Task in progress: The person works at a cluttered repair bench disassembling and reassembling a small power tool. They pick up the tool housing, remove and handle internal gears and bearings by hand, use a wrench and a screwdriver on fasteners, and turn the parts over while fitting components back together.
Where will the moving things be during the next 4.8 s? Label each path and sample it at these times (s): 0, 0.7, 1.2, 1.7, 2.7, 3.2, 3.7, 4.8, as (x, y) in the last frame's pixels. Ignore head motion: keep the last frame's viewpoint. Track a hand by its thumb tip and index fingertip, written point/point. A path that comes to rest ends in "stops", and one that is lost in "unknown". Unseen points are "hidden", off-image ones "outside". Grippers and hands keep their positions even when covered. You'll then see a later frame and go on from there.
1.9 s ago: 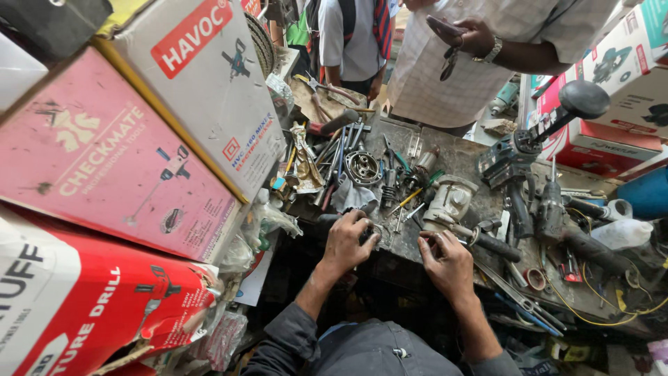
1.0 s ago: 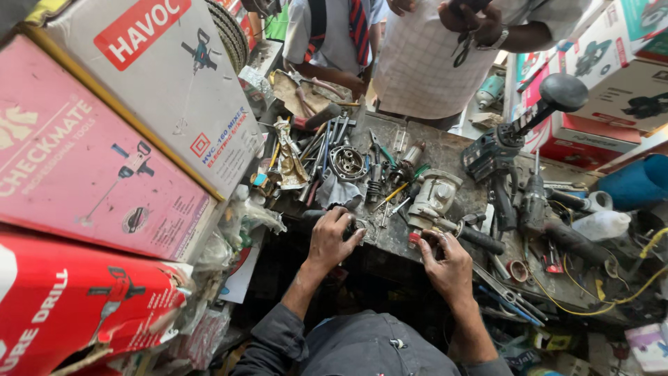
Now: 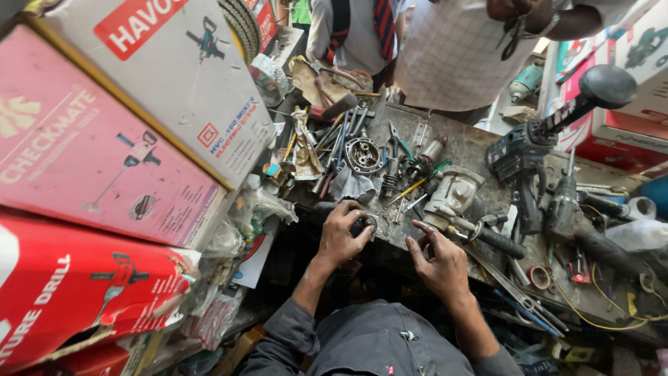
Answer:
left hand: (372, 229)/(366, 216) (370, 233)/(363, 220) (370, 232)/(371, 216) (376, 229)/(362, 217) (399, 234)/(387, 221) (418, 243)/(416, 231) (416, 237)/(417, 225) (378, 239)/(370, 210)
right hand: (408, 242)/(414, 222) (408, 235)/(416, 214) (419, 246)/(417, 211) (442, 223)/(442, 199) (433, 232)/(429, 219) (481, 256)/(479, 246) (479, 264)/(477, 254) (378, 232)/(380, 212)

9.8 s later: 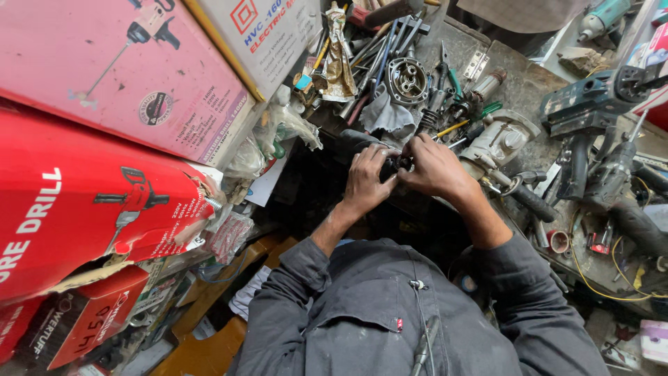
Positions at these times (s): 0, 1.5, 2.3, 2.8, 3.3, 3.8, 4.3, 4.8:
small dark metal ring: hidden hidden (424, 165) (448, 185) hidden hidden hidden hidden
left hand: (398, 176)/(395, 152) (397, 177)/(398, 155) (411, 179)/(411, 160) (409, 182)/(408, 152) (407, 168)/(399, 148) (406, 172)/(399, 148) (408, 173)/(401, 147) (402, 173)/(400, 150)
right hand: (401, 172)/(411, 152) (404, 157)/(405, 167) (424, 162)/(418, 170) (453, 188)/(456, 186) (426, 175)/(432, 173) (432, 167)/(434, 167) (425, 166)/(428, 158) (412, 167)/(411, 153)

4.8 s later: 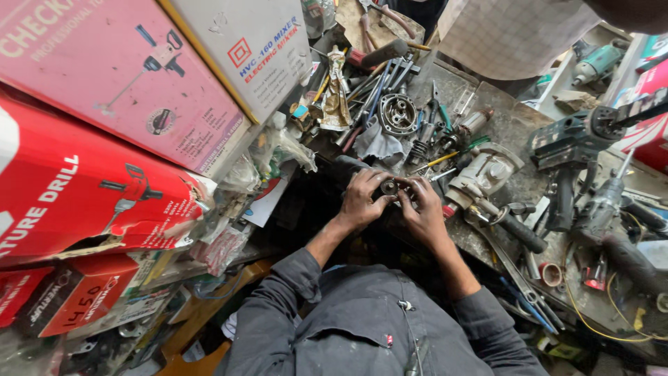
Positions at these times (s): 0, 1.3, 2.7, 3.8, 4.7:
small round metal gear: (389, 187) (393, 186) (388, 188) (404, 199) (468, 242)
left hand: (392, 199)/(389, 176) (382, 195)/(394, 174) (385, 204)/(390, 173) (397, 211)/(398, 183) (388, 204)/(384, 183)
right hand: (400, 192)/(399, 179) (398, 196)/(399, 183) (395, 201)/(400, 190) (407, 211)/(409, 189) (464, 245)/(475, 235)

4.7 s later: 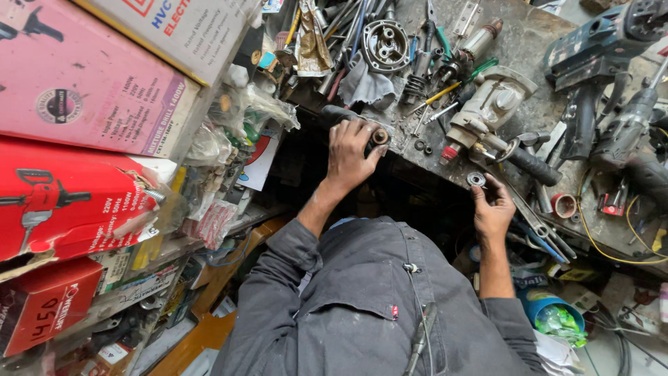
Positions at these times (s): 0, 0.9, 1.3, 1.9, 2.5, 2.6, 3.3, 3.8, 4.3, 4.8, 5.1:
left hand: (385, 150)/(378, 127) (382, 146)/(377, 128) (379, 143)/(379, 130) (383, 142)/(371, 136) (376, 142)/(377, 135) (375, 142)/(377, 137) (374, 140)/(376, 134) (375, 139)/(378, 133) (381, 147)/(384, 123) (382, 153)/(385, 129) (381, 153)/(385, 130)
right hand: (472, 182)/(484, 170) (464, 181)/(477, 170) (464, 180)/(478, 170) (469, 181)/(481, 171) (468, 183)/(477, 173) (466, 183)/(475, 174) (461, 187)/(470, 176) (479, 188)/(487, 178) (467, 179)/(476, 168) (453, 171)/(460, 160) (497, 185)/(503, 179)

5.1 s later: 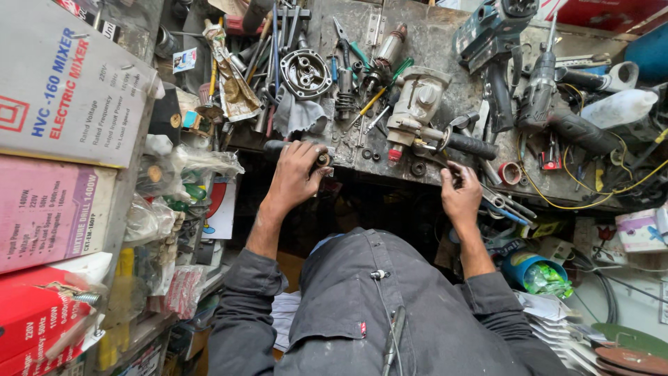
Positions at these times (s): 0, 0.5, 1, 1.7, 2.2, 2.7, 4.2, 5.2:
dark power tool housing: (292, 150) (293, 150) (293, 150) (291, 150) (292, 147) (290, 149) (294, 148) (304, 158)
yellow-handled screwdriver: hidden hidden (452, 177) (454, 186) (459, 217) (361, 194) (329, 195) hidden
right hand: (445, 169)/(449, 162) (453, 184)/(459, 180) (451, 180)/(458, 182) (450, 194)/(464, 196) (463, 232)/(459, 231) (371, 198)/(368, 197) (320, 192)/(315, 184) (279, 199)/(282, 194)

